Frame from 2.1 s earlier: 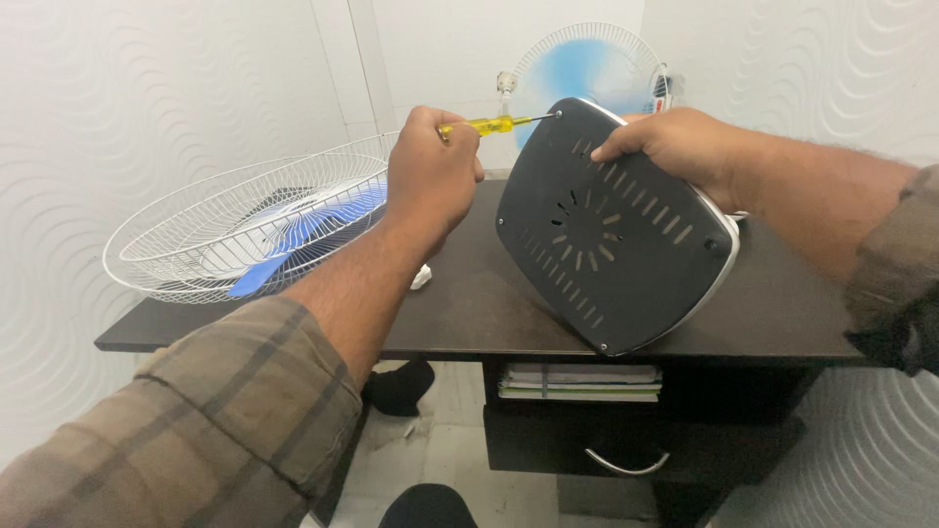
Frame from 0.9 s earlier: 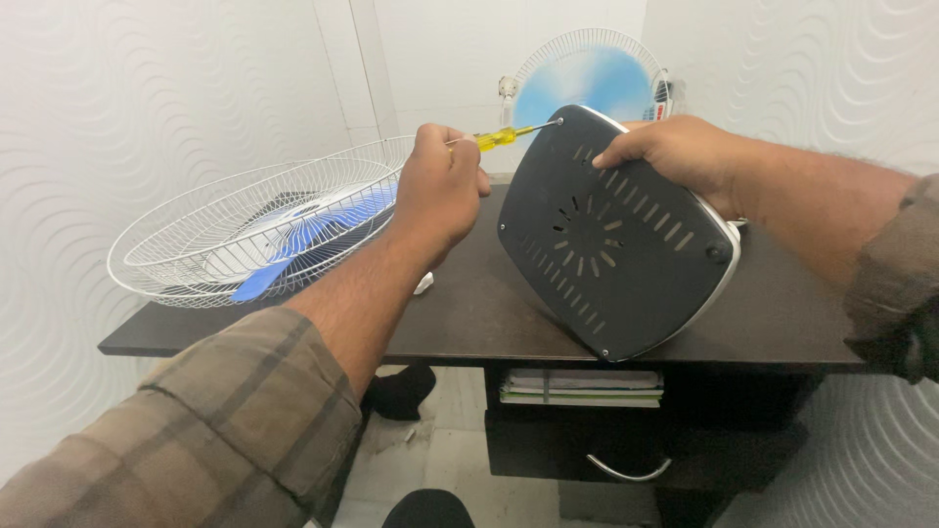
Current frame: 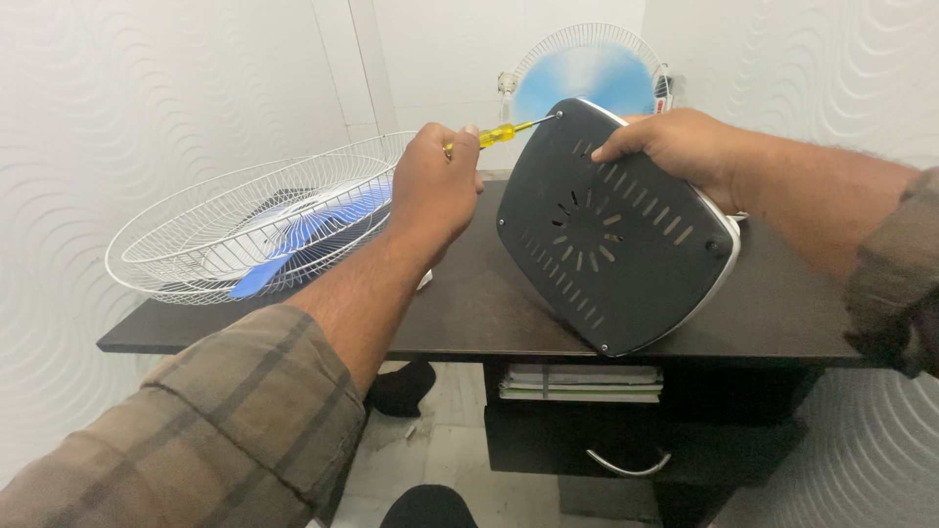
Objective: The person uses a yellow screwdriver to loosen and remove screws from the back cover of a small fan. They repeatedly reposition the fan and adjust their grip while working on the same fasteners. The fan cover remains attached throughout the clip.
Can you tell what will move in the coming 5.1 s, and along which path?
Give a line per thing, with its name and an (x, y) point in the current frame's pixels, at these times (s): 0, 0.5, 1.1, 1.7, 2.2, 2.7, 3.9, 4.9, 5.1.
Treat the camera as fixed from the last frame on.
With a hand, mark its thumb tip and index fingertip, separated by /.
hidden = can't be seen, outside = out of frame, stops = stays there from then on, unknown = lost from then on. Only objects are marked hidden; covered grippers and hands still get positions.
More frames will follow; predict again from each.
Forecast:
yellow screwdriver: (496, 135) (497, 134) (498, 140) (503, 145) (531, 140) (578, 153) (474, 181) (479, 190) (481, 184)
white fan body with black base cover: (610, 227) (611, 227) (612, 226) (613, 230) (610, 227) (611, 227) (612, 225) (589, 235) (589, 236)
small metal screw: (559, 114) (560, 112) (561, 112) (561, 117) (559, 115) (557, 113) (566, 110) (508, 134) (510, 133)
left hand: (474, 131)/(470, 157) (477, 131)/(467, 155) (477, 140)/(468, 161) (474, 137)/(482, 185) (515, 151)/(519, 167) (553, 156)/(565, 184) (498, 192)/(495, 224) (519, 227)/(477, 224) (482, 197)/(479, 233)
right hand: (604, 154)/(604, 157) (606, 152)/(603, 153) (604, 149)/(605, 156) (608, 155)/(606, 155) (601, 144)/(608, 125) (612, 123)/(615, 125) (614, 189)/(627, 137) (584, 190)/(580, 170) (596, 190)/(589, 184)

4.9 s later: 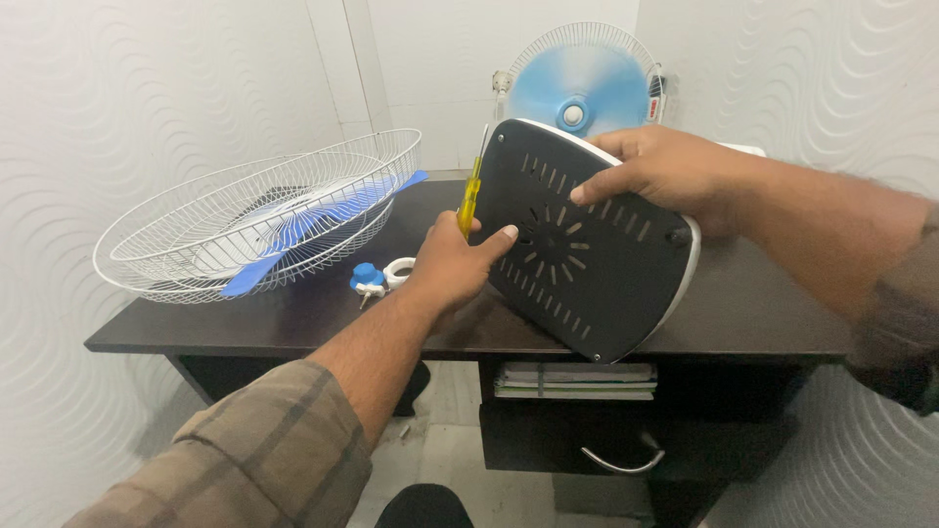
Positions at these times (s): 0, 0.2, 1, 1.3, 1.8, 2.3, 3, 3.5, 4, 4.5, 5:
yellow screwdriver: (471, 194) (473, 188) (447, 250) (451, 288) (458, 284) hidden hidden hidden (446, 296) stops
white fan body with black base cover: (581, 239) (582, 241) (575, 220) (573, 223) (578, 220) (579, 224) (574, 222) (590, 228) stops
small metal screw: (500, 138) (503, 137) (532, 113) (532, 113) (532, 113) (532, 113) (532, 113) (538, 117) (536, 115) (537, 115) hidden
left hand: (511, 231)/(469, 227) (474, 200)/(471, 236) (455, 263)/(430, 271) (457, 307)/(426, 303) (481, 288)/(426, 277) (539, 261)/(505, 206) (530, 331)/(512, 245) (547, 330)/(534, 257) (509, 139)/(508, 135) (535, 119)/(527, 121) (531, 117)/(515, 114)
right hand: (576, 195)/(573, 175) (589, 195)/(581, 189) (605, 161)/(595, 175) (635, 141)/(610, 185) (668, 220)/(649, 213) (644, 230)/(639, 224) (679, 216)/(669, 226) (610, 201)/(593, 182) (617, 215)/(608, 184) (618, 216)/(607, 185) (628, 220)/(607, 186)

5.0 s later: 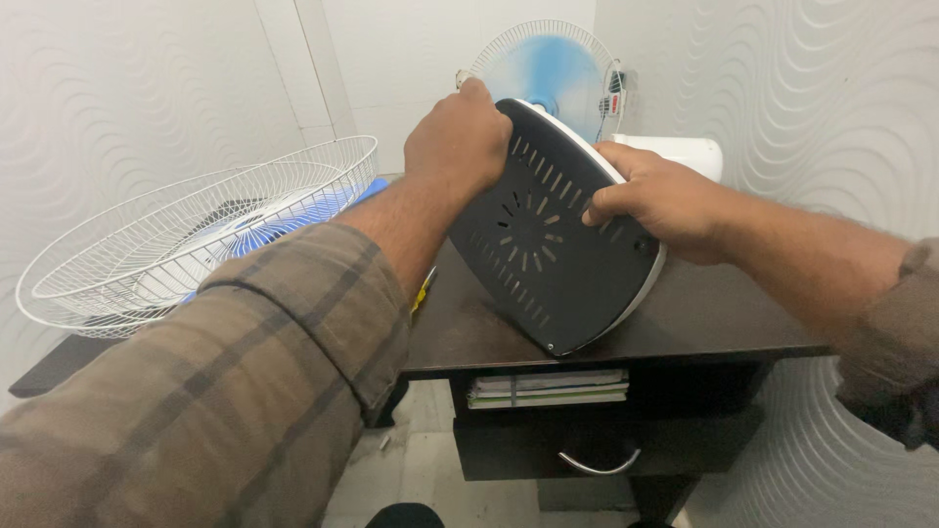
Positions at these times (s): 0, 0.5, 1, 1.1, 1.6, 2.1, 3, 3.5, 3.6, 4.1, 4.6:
yellow screwdriver: (420, 296) (420, 296) (420, 296) (420, 296) (420, 296) (420, 296) (431, 312) (440, 312) (441, 312) (442, 312) (440, 304)
left hand: (491, 116)/(476, 114) (492, 100)/(495, 130) (464, 168)/(465, 192) (445, 193)/(444, 209) (381, 272)/(381, 279) (375, 323)/(365, 326) (378, 320)/(376, 327) (385, 336)/(381, 331) (391, 337)/(381, 331) (393, 322)/(385, 325) (403, 313)/(381, 298)
right hand: (591, 216)/(571, 182) (588, 214)/(574, 181) (593, 194)/(576, 182) (600, 182)/(570, 189) (583, 150)/(599, 119) (423, 341)/(430, 296) (436, 338)/(438, 330) (442, 337)/(447, 325) (443, 338)/(447, 323) (441, 338)/(445, 321) (446, 323)/(437, 302)

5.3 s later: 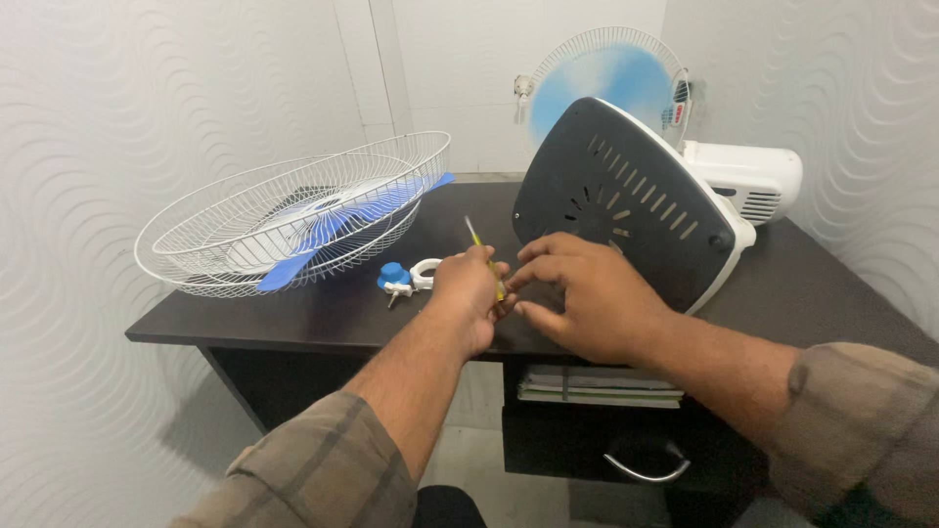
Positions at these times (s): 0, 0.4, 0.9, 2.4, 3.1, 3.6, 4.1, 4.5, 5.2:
yellow screwdriver: (489, 264) (488, 219) (529, 208) (534, 281) (521, 302) (522, 305) (492, 259) (488, 266) (550, 278)
white fan body with black base cover: (624, 210) (624, 210) (624, 210) (589, 201) (591, 197) (589, 197) (590, 205) (596, 212) (587, 211)
left hand: (486, 251)/(498, 252) (505, 215)/(520, 235) (549, 194)/(557, 223) (546, 291)/(544, 276) (525, 312)/(524, 295) (526, 314)/(524, 301) (499, 263)/(495, 259) (518, 273)/(492, 266) (590, 304)/(556, 282)
right hand: (525, 313)/(516, 290) (623, 186)/(634, 172) (718, 156)/(718, 176) (634, 296)/(639, 204) (589, 313)/(637, 199) (586, 302)/(626, 213) (604, 301)/(639, 206) (626, 291)/(657, 206) (610, 200)/(641, 217)

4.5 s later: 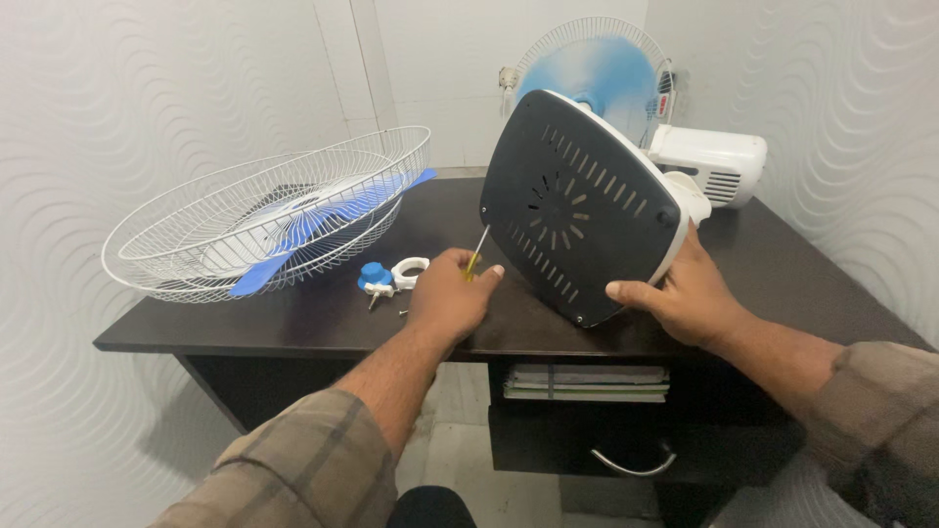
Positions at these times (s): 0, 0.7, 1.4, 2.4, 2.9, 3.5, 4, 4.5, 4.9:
yellow screwdriver: (472, 264) (534, 275) (519, 258) (506, 230) (486, 231) (470, 228) (468, 223) stops
white fan body with black base cover: (580, 208) (568, 208) (602, 124) (611, 138) (602, 152) (596, 165) (592, 189) (594, 215) (591, 237)
left hand: (503, 270)/(478, 263) (576, 301)/(542, 278) (552, 211)/(553, 245) (547, 222)/(533, 232) (525, 233)/(512, 224) (508, 235)/(491, 197) (518, 227)/(481, 204) (520, 237)/(474, 195) (516, 240)/(477, 183)
right hand: (612, 287)/(642, 200) (595, 195)/(626, 212) (611, 200)/(595, 197) (711, 99)/(695, 110) (707, 168)/(708, 144) (701, 241)/(690, 158) (691, 274)/(682, 179) (742, 148)/(687, 167) (699, 187)/(731, 105)

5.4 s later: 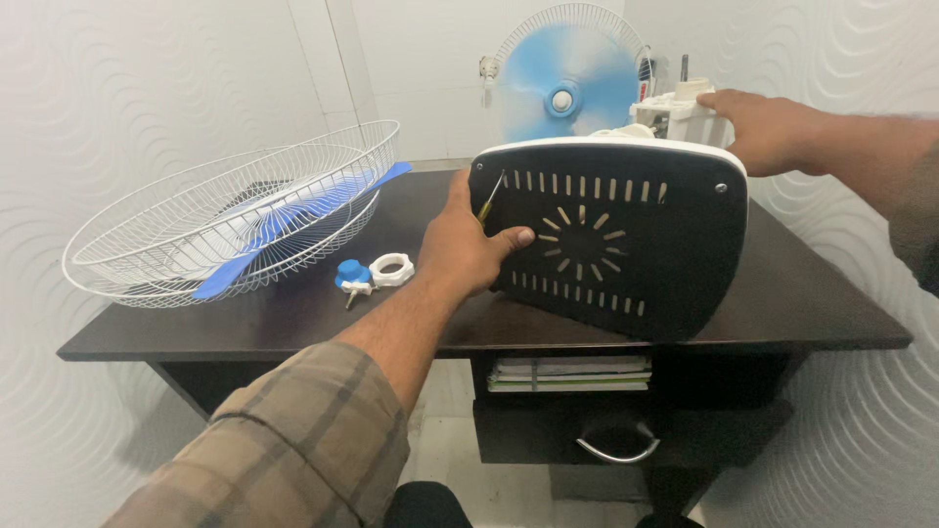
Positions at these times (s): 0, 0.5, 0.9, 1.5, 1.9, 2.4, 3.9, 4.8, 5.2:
yellow screwdriver: (484, 211) (489, 214) (489, 214) (491, 200) (486, 196) (480, 209) (492, 201) (624, 209) (623, 248)
white fan body with black base cover: (607, 238) (611, 225) (613, 231) (609, 226) (603, 219) (604, 216) (592, 215) (585, 215) (573, 206)
left hand: (526, 235)/(472, 169) (534, 235)/(481, 175) (531, 237)/(484, 174) (520, 225)/(478, 161) (518, 222)/(474, 156) (519, 221)/(456, 174) (500, 226)/(491, 194) (622, 230)/(621, 219) (617, 247)/(628, 250)
right hand: (699, 178)/(709, 99) (701, 173)/(712, 106) (680, 193)/(687, 109) (694, 174)/(690, 108) (692, 164)/(695, 103) (649, 51)/(608, 100) (606, 146)/(596, 110) (660, 187)/(685, 148) (688, 214)/(669, 264)

